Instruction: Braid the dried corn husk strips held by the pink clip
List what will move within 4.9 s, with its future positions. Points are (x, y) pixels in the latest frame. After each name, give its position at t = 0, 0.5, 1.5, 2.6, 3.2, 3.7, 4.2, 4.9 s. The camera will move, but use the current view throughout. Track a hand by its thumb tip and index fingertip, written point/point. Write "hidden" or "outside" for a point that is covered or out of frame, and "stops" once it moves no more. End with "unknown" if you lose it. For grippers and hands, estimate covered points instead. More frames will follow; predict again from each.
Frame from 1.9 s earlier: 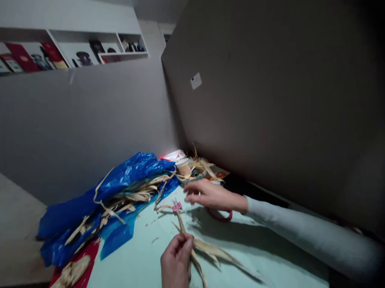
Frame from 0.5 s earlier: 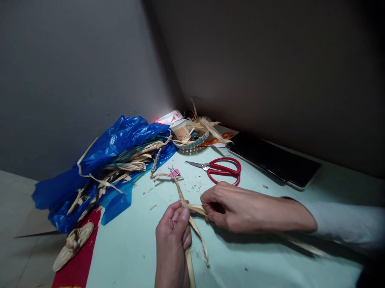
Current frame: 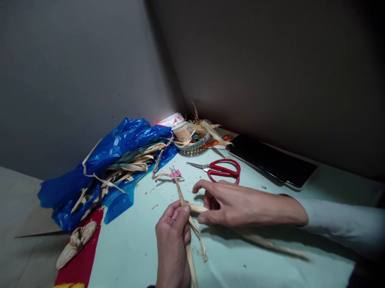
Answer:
corn husk braid: (183, 203) (188, 202) (189, 201) (188, 206) (190, 208) (190, 208) stops
left hand: (192, 204)/(188, 202) (194, 203)/(190, 206) (196, 208)/(196, 208) (194, 209)/(184, 203) (193, 213)/(196, 222) (205, 232)/(204, 216) (204, 226)/(211, 252) (199, 210)/(196, 206)
right hand: (203, 218)/(196, 199) (202, 209)/(210, 214) (203, 220)/(201, 222) (190, 216)/(197, 221) (194, 212)/(198, 229) (195, 214)/(211, 228) (192, 215)/(204, 231) (194, 214)/(197, 229)

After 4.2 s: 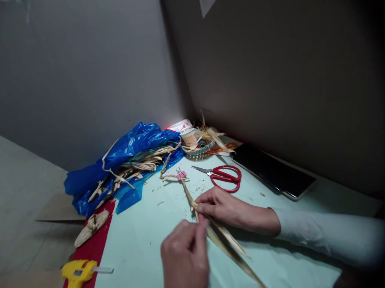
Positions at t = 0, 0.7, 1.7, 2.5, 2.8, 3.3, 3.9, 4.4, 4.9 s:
left hand: (204, 221)/(209, 244) (200, 208)/(199, 204) (201, 213)/(204, 226) (202, 213)/(201, 228) (201, 212)/(202, 224) (201, 217)/(206, 230) (200, 223)/(210, 231) (209, 243)/(210, 225) (195, 208)/(198, 213)
right hand: (194, 210)/(203, 226) (196, 209)/(198, 224) (202, 213)/(209, 219) (212, 240)/(207, 242) (201, 213)/(203, 217) (202, 214)/(215, 223) (203, 217)/(213, 229) (197, 218)/(210, 231) (195, 215)/(203, 237)

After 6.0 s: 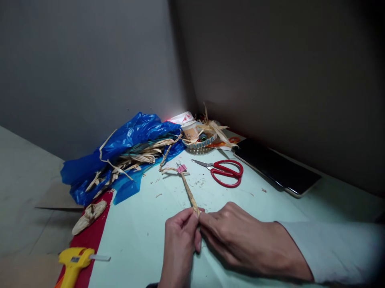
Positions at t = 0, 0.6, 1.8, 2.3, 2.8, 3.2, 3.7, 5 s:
left hand: (201, 210)/(206, 222) (201, 211)/(202, 208) unknown
right hand: (212, 235)/(208, 236) (195, 211)/(200, 220) (197, 214)/(201, 226) (197, 213)/(204, 229) (198, 217)/(204, 230) (198, 215)/(197, 227) (206, 212)/(207, 214) (216, 256)/(224, 260)

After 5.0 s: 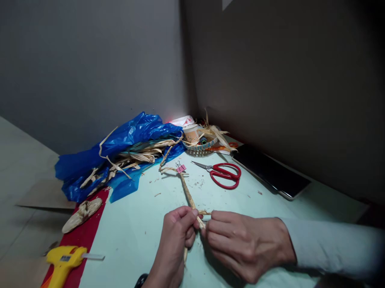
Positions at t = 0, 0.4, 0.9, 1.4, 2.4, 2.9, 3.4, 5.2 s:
red-handled scissors: (220, 173) (220, 173) (220, 173) (215, 174) hidden hidden (234, 227) (222, 180)
left hand: (200, 208)/(197, 224) (202, 209)/(198, 223) (202, 210)/(198, 225) (203, 209)/(199, 223) (201, 211)/(201, 222) (200, 212)/(203, 220) (200, 217)/(195, 219) unknown
right hand: (217, 251)/(223, 257) (204, 225)/(218, 236) (217, 239)/(214, 243) (222, 171)/(222, 170) unknown

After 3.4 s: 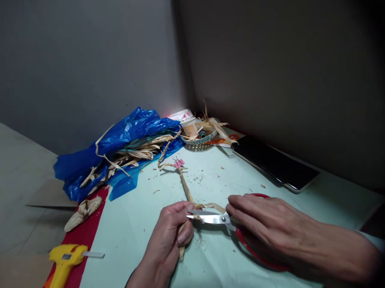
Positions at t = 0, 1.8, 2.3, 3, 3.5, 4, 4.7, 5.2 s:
red-handled scissors: (235, 223) (220, 175) stops
long dried corn husk strip: (220, 130) (220, 130) (218, 127) (258, 231) (253, 261) (237, 264) (245, 267) (242, 271)
right hand: (242, 225)/(236, 226) (220, 160)/(220, 163) (212, 118)/(213, 118) (224, 209)/(206, 196) (209, 217)/(208, 217) (204, 209)/(213, 222) (199, 207)/(198, 222) (207, 207)/(207, 215)

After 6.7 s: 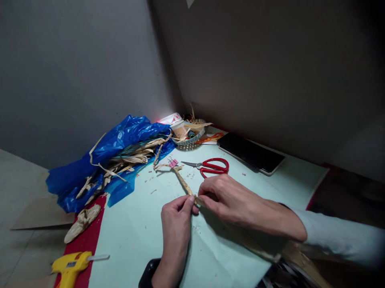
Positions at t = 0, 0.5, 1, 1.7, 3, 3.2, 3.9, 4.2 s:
corn husk braid: (190, 194) (187, 196) (185, 197) (184, 198) (185, 199) (186, 200) (186, 201) (187, 203)
long dried corn husk strip: (236, 236) (192, 211) (189, 250) (197, 251) (191, 243) (195, 244) hidden hidden
left hand: (195, 197)/(198, 211) (194, 198)/(196, 198) (192, 200)/(194, 205) (190, 201)/(196, 205) (190, 203)/(179, 199) (192, 207)/(182, 200) (195, 226)/(197, 210) (195, 227)/(196, 213)
right hand: (202, 198)/(208, 208) (204, 234)/(192, 224) (196, 205)/(193, 207) (194, 216)/(192, 218) (188, 204)/(195, 211) (191, 204)/(197, 209) (190, 207)/(193, 211) (191, 206)/(194, 210)

